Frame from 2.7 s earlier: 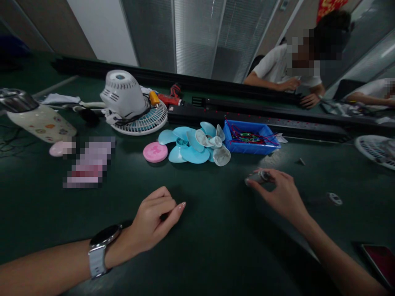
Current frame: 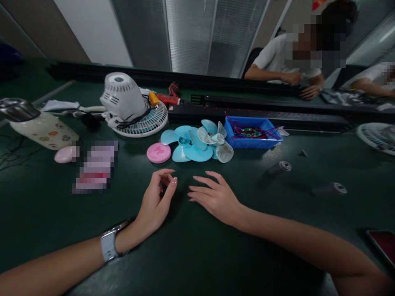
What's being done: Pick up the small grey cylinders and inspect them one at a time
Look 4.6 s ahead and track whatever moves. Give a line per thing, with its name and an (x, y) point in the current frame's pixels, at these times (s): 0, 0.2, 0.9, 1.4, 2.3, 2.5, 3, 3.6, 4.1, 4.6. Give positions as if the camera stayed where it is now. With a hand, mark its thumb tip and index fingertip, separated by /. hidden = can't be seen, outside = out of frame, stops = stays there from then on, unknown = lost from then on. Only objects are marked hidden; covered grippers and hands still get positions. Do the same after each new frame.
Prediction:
small grey cylinder: (279, 169) (279, 169) (279, 169) (279, 169) (282, 169) (281, 169) (263, 174) (201, 202) stops
left hand: (175, 181)/(173, 173) (175, 181)/(174, 173) (177, 182)/(176, 175) (178, 182)/(177, 175) (179, 183)/(178, 177) (179, 184)/(178, 177) (181, 185)/(180, 177) (194, 213)/(205, 197) (195, 203)/(199, 199) (190, 193)/(195, 189)
right hand: (195, 199)/(187, 198) (227, 180)/(221, 177) (292, 163)/(289, 161) (291, 162)/(288, 160) (275, 168)/(287, 164) (273, 169)/(287, 162) (256, 176)/(262, 164) (198, 213)/(197, 199) (193, 216)/(196, 200) (194, 216)/(197, 198)

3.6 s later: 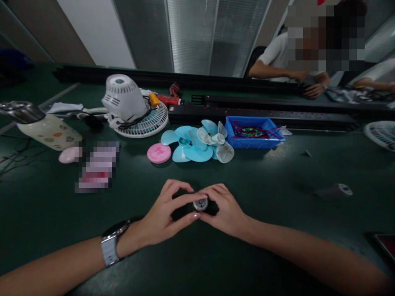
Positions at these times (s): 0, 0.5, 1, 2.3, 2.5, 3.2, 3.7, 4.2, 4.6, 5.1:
small grey cylinder: (200, 203) (198, 204) (200, 203) (279, 170) stops
left hand: (193, 214)/(203, 197) (193, 204)/(198, 199) (190, 194)/(195, 189) (190, 196)/(196, 190) (190, 196)/(195, 190) (187, 191)/(188, 179) stops
right hand: (197, 213)/(196, 199) (192, 217)/(195, 200) (193, 217)/(196, 199) (272, 172)/(276, 164) (269, 173)/(276, 163) (201, 198)/(191, 186) (200, 195)/(195, 194) (293, 167)/(290, 161) stops

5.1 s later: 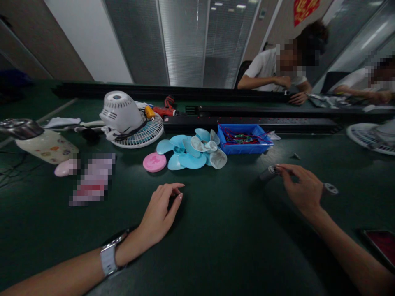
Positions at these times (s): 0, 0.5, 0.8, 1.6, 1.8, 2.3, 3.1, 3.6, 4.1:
small grey cylinder: (268, 173) (268, 173) (270, 173) (272, 175) (276, 181) (192, 265) (193, 286) (194, 276) (256, 214)
left hand: (181, 197)/(184, 187) (182, 200)/(184, 188) (183, 202)/(187, 195) (185, 201)/(186, 192) (185, 203)/(184, 189) (208, 274)/(205, 241) (189, 282)/(188, 258) (182, 249)/(187, 237) (169, 239)/(179, 225)
right hand: (281, 169)/(277, 166) (277, 170)/(274, 169) (268, 175)/(275, 166) (264, 176)/(270, 165) (265, 179)/(271, 167) (190, 262)/(190, 240) (184, 284)/(191, 254) (187, 287)/(193, 257) (244, 215)/(252, 201)

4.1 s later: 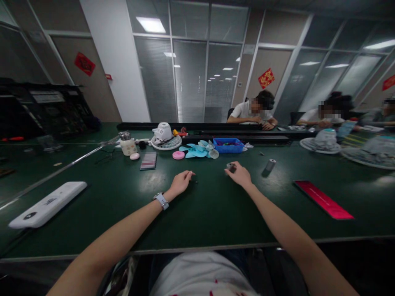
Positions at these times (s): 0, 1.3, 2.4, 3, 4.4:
small grey cylinder: (231, 168) (243, 166) (243, 166) (244, 166) (201, 184)
right hand: (226, 170)/(230, 166) (246, 160)/(241, 158) (248, 159)/(242, 155) (242, 162)/(242, 156) (198, 192)/(199, 181)

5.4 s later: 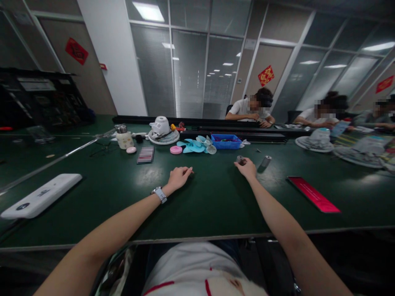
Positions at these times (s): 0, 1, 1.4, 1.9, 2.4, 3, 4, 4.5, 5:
left hand: (192, 168)/(192, 174) (186, 163)/(184, 164) (186, 164)/(184, 165) (187, 164)/(185, 165) (187, 165)/(186, 166) (191, 172)/(191, 172) stops
right hand: (235, 163)/(241, 160) (191, 189)/(189, 177) (192, 186)/(190, 172) (233, 160)/(238, 152) (234, 160)/(241, 153) (235, 160)/(242, 153) (236, 160)/(242, 153) (236, 160)/(242, 153) (249, 154)/(248, 151)

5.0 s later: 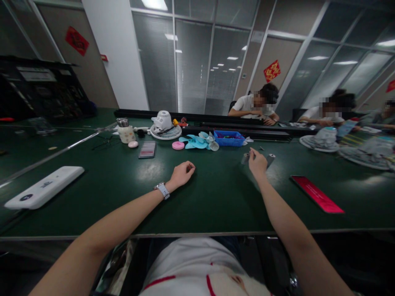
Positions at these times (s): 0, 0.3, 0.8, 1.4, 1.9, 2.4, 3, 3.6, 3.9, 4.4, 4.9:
small grey cylinder: (244, 159) (244, 159) (244, 159) (244, 159) (244, 159) (244, 159) (244, 159) (244, 159) (244, 159) (245, 159) (201, 171)
right hand: (252, 152)/(251, 149) (252, 153)/(251, 149) (249, 154)/(247, 151) (248, 153)/(247, 149) (247, 150)/(247, 152) (246, 151)/(247, 154) (227, 156)/(232, 144) (203, 177)/(205, 163) (213, 163)/(217, 153) (242, 159)/(244, 152) (198, 177)/(195, 162)

